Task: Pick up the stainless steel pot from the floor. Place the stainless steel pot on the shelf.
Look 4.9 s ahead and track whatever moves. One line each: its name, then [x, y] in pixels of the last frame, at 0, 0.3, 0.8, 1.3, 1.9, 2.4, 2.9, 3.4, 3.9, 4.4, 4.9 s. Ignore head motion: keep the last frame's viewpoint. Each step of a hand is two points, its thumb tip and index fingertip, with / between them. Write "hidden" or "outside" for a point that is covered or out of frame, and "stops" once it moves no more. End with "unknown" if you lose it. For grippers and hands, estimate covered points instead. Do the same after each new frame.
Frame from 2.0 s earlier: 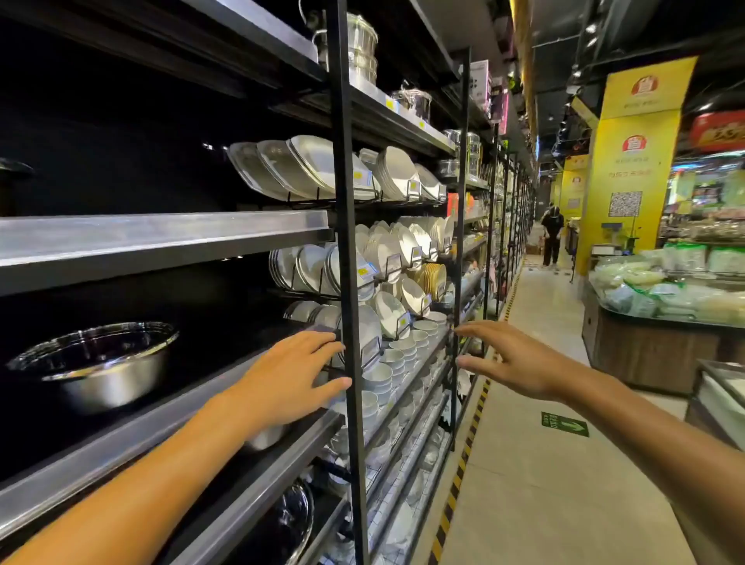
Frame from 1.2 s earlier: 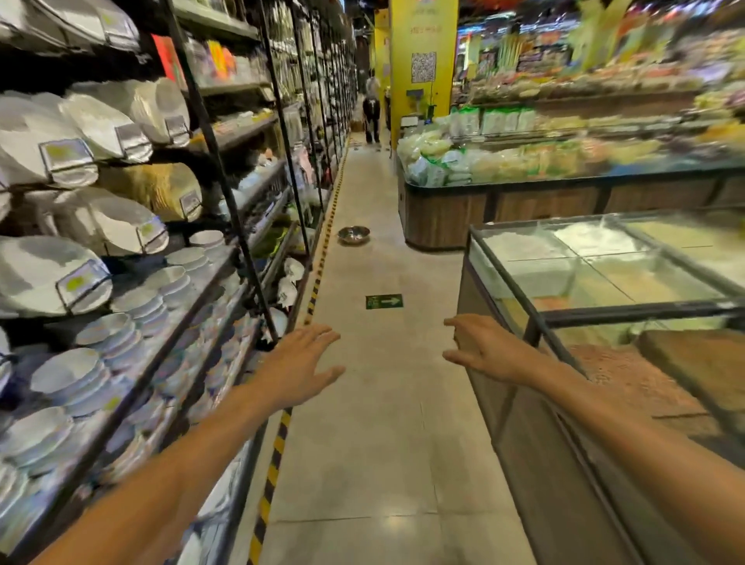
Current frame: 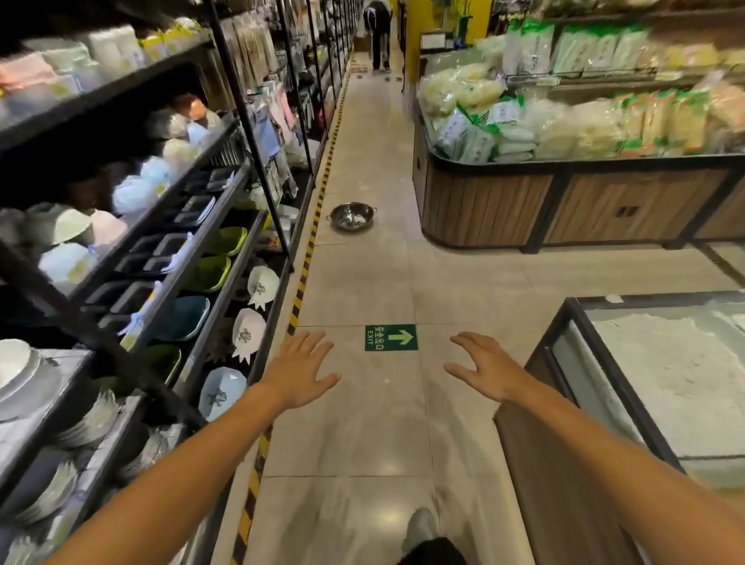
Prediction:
divided stainless steel pot: [352, 217] [352, 217] [352, 217] [352, 217] [352, 217] [352, 217] [351, 215] [349, 199] [336, 117] [335, 99] [318, 115]
left hand: [339, 372]/[331, 339] [338, 277]/[329, 260] [321, 193]/[315, 188] [328, 155]/[323, 154] [327, 148]/[323, 149] [336, 180]/[331, 183] [339, 217]/[327, 217] [333, 201]/[323, 197] [315, 117]/[304, 112] [313, 100]/[299, 91] [310, 117]/[291, 111]
right hand: [448, 365]/[455, 337] [415, 263]/[421, 252] [380, 189]/[386, 185] [376, 152]/[381, 152] [370, 140]/[375, 142] [369, 179]/[372, 181] [367, 212]/[375, 208] [364, 196]/[371, 191] [357, 113]/[364, 107] [357, 93]/[361, 85] [330, 106]/[323, 100]

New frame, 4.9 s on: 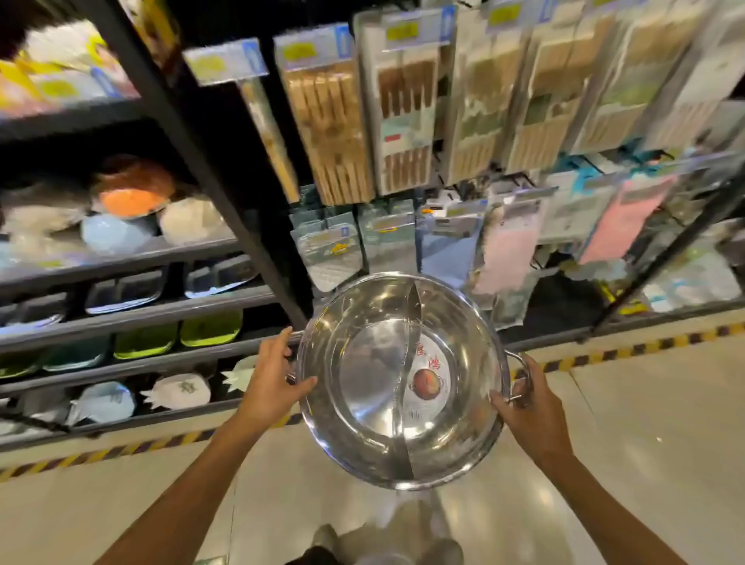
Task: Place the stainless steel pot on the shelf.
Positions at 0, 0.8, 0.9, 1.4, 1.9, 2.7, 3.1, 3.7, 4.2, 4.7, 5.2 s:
divided stainless steel pot: [403, 380] outside outside outside outside outside outside outside outside outside outside
left hand: [317, 379]/[291, 328] outside outside outside outside outside outside outside outside outside outside
right hand: [488, 396]/[517, 357] [7, 475]/[44, 402] outside outside outside outside outside outside outside outside outside

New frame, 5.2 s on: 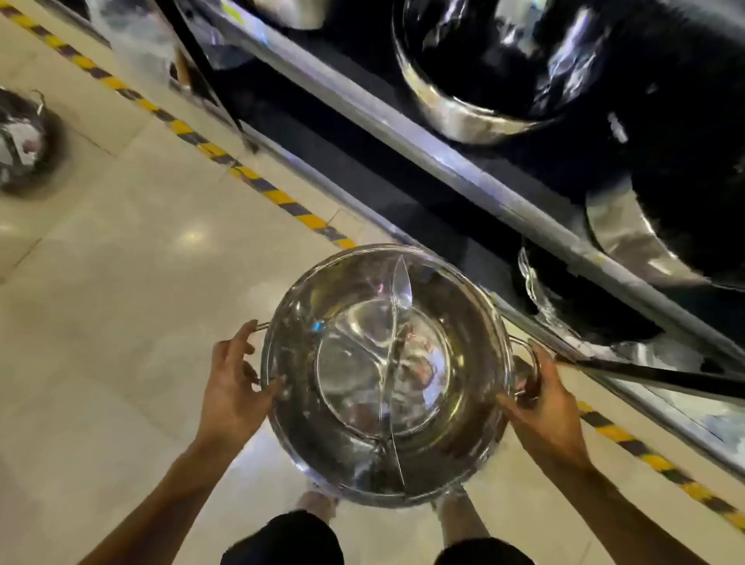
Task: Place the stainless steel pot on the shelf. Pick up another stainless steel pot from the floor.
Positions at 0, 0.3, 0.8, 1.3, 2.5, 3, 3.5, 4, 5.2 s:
divided stainless steel pot: [387, 374] [390, 335] [393, 238] [419, 194] [442, 184] [445, 185] [445, 184] [449, 181] [416, 194]
left hand: [286, 375]/[257, 320] [315, 338]/[298, 302] [332, 246]/[315, 216] [357, 205]/[341, 175] [389, 184]/[368, 157] [396, 207]/[373, 177] [414, 244]/[404, 213] [407, 244]/[403, 219] [220, 431]/[202, 391]
right hand: [490, 388]/[528, 339] [468, 345]/[493, 314] [465, 247]/[488, 228] [490, 214]/[515, 209] [491, 237]/[510, 222] [492, 232]/[510, 225] [473, 244]/[493, 233] [455, 259]/[473, 234] [325, 386]/[334, 347]

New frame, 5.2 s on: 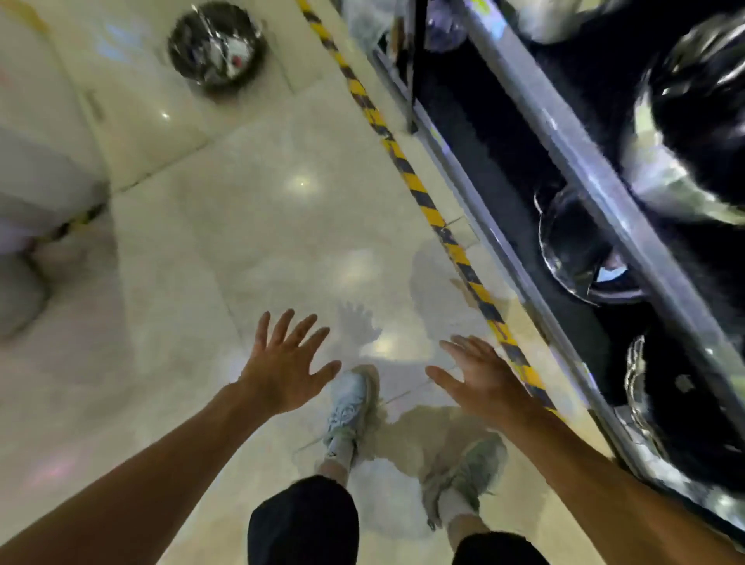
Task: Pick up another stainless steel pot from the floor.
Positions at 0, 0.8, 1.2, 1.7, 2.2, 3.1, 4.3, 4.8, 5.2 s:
divided stainless steel pot: [214, 44] [214, 44] [214, 44] [214, 44] [214, 44] [212, 39] outside outside outside
left hand: [338, 360]/[327, 321] outside outside outside outside [173, 54]/[153, 50] outside outside outside
right hand: [429, 368]/[441, 339] outside outside outside outside [246, 33]/[262, 13] outside outside outside

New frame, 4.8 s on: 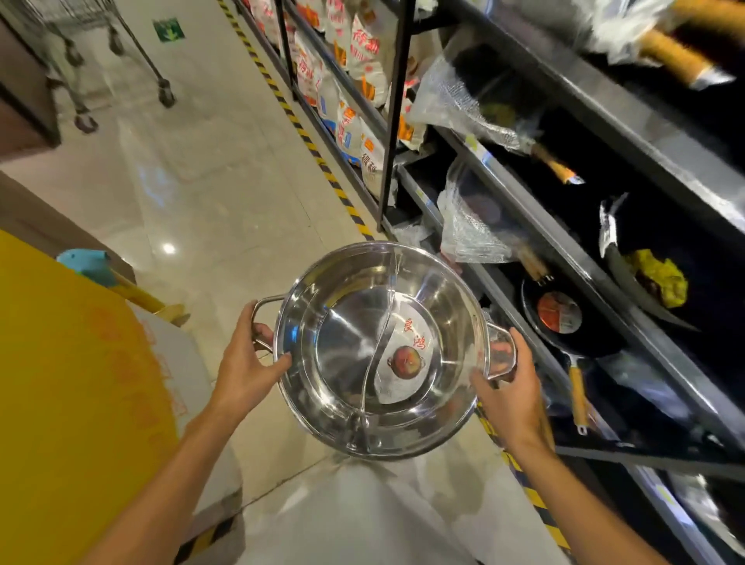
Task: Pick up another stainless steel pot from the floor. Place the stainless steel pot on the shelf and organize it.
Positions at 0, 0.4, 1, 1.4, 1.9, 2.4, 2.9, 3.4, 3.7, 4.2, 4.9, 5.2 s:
divided stainless steel pot: [381, 350] [522, 512] outside outside outside outside [605, 532] [626, 522] [635, 516] [628, 499] stops
left hand: [297, 354]/[261, 301] [415, 495]/[390, 420] outside outside outside outside/[555, 544] [564, 507]/[557, 479] [587, 498]/[578, 469] [595, 488]/[589, 462] [593, 468]/[590, 445] [595, 465]/[586, 442] [590, 477]/[581, 447]
right hand: [470, 370]/[509, 330] [634, 560]/[695, 509] outside outside outside outside outside/[676, 559] [675, 553]/[701, 550] [686, 549]/[701, 549] [667, 535]/[681, 535] [659, 535]/[679, 537] [658, 535]/[684, 541]

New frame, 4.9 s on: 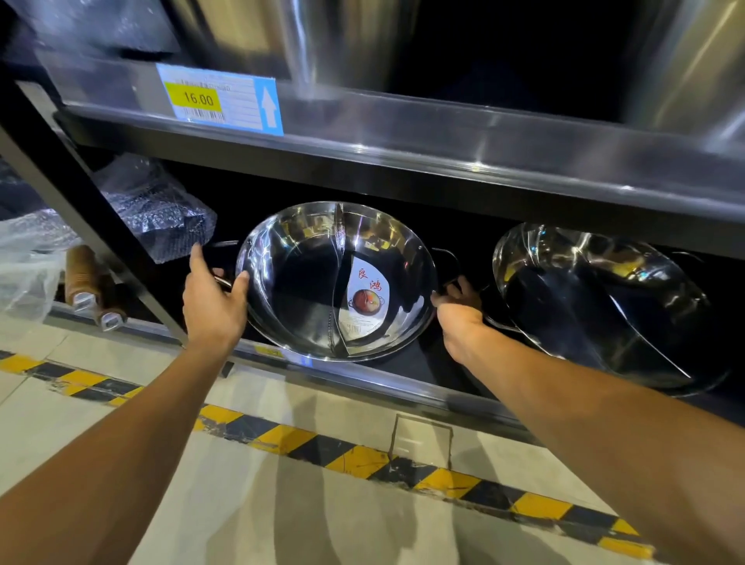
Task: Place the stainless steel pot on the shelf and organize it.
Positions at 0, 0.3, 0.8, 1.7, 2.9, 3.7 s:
divided stainless steel pot: [336, 281] [334, 282] [328, 285] [331, 257] [349, 258] [349, 258]
left hand: [244, 273]/[193, 246] [264, 305]/[209, 267] [294, 367]/[292, 325] [320, 341]/[310, 294] [577, 414]/[588, 357] [531, 391]/[548, 330]
right hand: [432, 297]/[459, 279] [421, 293]/[458, 271] [400, 344]/[411, 302] [403, 350]/[405, 281] [659, 395]/[674, 361] [649, 421]/[678, 352]

